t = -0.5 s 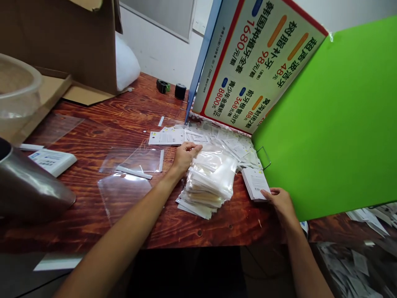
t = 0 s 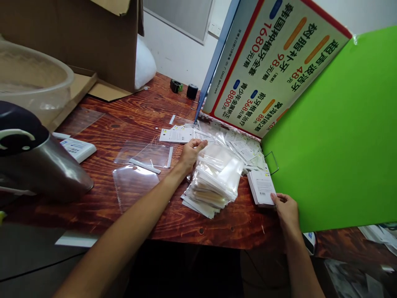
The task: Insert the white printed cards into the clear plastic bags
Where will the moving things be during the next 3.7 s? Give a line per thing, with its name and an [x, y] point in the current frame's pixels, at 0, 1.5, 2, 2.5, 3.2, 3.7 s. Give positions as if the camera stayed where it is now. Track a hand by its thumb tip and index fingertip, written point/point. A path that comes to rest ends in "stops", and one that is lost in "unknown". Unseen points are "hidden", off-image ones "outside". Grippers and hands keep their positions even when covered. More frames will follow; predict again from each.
clear plastic bag: [218, 160] [213, 157] [212, 153] [208, 142] [210, 144] [207, 139]
left hand: [210, 141]/[203, 147] [204, 139]/[198, 146] [203, 138]/[199, 145] [202, 138]/[198, 145] [200, 137]/[197, 144] [199, 136]/[195, 142]

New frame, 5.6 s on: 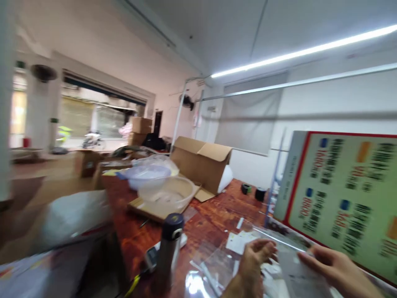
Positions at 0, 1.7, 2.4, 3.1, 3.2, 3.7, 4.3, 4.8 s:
white printed card: [301, 275] [378, 289] [354, 264] [367, 276] [369, 278] [371, 247] [364, 223] [356, 215]
clear plastic bag: [279, 252] [346, 234] [345, 227] [353, 226] [357, 227] [368, 217] [363, 211] [356, 215]
right hand: [299, 255]/[312, 271] [367, 241]/outside [367, 240]/[396, 275] [372, 245]/outside [382, 245]/outside [387, 248]/[376, 259] [391, 243]/outside [384, 245]/[381, 261]

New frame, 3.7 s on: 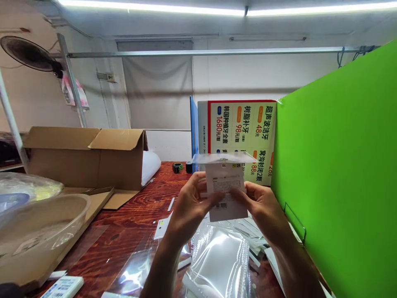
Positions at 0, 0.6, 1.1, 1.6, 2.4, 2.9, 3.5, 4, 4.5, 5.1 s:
white printed card: [226, 192] [225, 174] [221, 170] [242, 180] hidden hidden hidden hidden hidden hidden
clear plastic bag: [225, 170] [224, 165] [221, 170] [242, 181] hidden hidden hidden hidden hidden hidden
white printed card: hidden hidden hidden hidden [300, 274] [306, 275] [273, 257] [272, 228] [266, 216] [277, 224]
clear plastic bag: hidden hidden hidden [216, 259] [217, 263] [220, 239] [224, 213] [254, 210] [264, 219] [277, 224]
clear plastic bag: hidden hidden hidden hidden hidden hidden hidden hidden [210, 284] [203, 276]
left hand: [225, 193]/[216, 179] [229, 193]/[219, 181] [218, 181]/[212, 190] [225, 207]/[210, 219] [210, 236]/[204, 230] unknown
right hand: [231, 189]/[230, 198] [235, 182]/[240, 204] [231, 187]/[233, 196] [247, 183]/[254, 192] outside [325, 291]/[329, 287] [283, 270]/[289, 262] [276, 263]/[287, 234] [269, 257]/[286, 231] [292, 257]/[301, 259]

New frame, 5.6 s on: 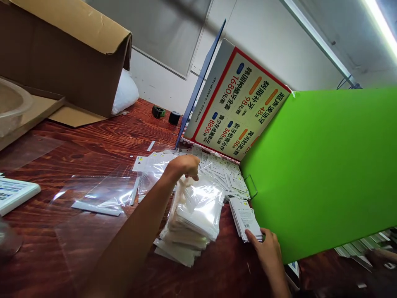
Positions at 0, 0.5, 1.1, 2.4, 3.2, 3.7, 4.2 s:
white printed card: [246, 219] [246, 216] [260, 221] [240, 169] [241, 170] [239, 172] hidden
clear plastic bag: [202, 201] [203, 201] [218, 183] [241, 169] [242, 171] [239, 172] hidden
left hand: [197, 184]/[193, 177] [201, 183]/[198, 180] [230, 163]/[220, 167] [244, 174]/[237, 178] [239, 179]/[236, 181] [232, 186]/[217, 188] unknown
right hand: [249, 228]/[257, 230] [250, 229]/[258, 227] [273, 233]/[275, 230] [236, 193]/[241, 185] [238, 186]/[244, 185] [241, 181]/[243, 176] [245, 221]/[250, 225]

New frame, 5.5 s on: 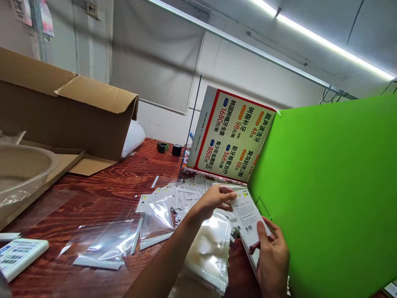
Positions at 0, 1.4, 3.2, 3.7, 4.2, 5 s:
white printed card: hidden [264, 254] hidden [254, 223] [249, 196] hidden
clear plastic bag: [210, 247] [209, 240] [234, 209] [253, 225] [249, 197] hidden
left hand: [243, 196]/[238, 196] [204, 227]/[202, 218] [243, 196]/[235, 192] [253, 227]/[253, 222] [221, 220]/[213, 205] [213, 193]/[211, 191]
right hand: [258, 220]/[262, 219] [268, 269]/[276, 277] unknown

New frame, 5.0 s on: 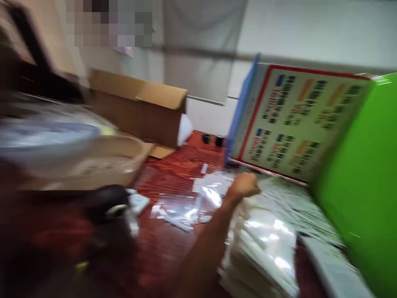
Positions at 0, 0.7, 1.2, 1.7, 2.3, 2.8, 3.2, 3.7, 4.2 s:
white printed card: hidden hidden [323, 273] [327, 248] [334, 230] [299, 192] hidden hidden hidden
clear plastic bag: [264, 228] [266, 226] [289, 202] [307, 220] [333, 234] [299, 192] hidden hidden hidden
white printed card: hidden hidden hidden hidden hidden [336, 270] [335, 269] [352, 276] [319, 274]
clear plastic bag: hidden hidden hidden hidden hidden [264, 233] [264, 228] [258, 216] [283, 202]
left hand: [269, 185]/[265, 182] [261, 196]/[259, 199] [305, 181]/[300, 184] [319, 199]/[316, 203] [343, 231]/[340, 231] [273, 214]/[264, 204] [255, 210]/[254, 203] [253, 195]/[253, 188] [299, 194]/[287, 183]

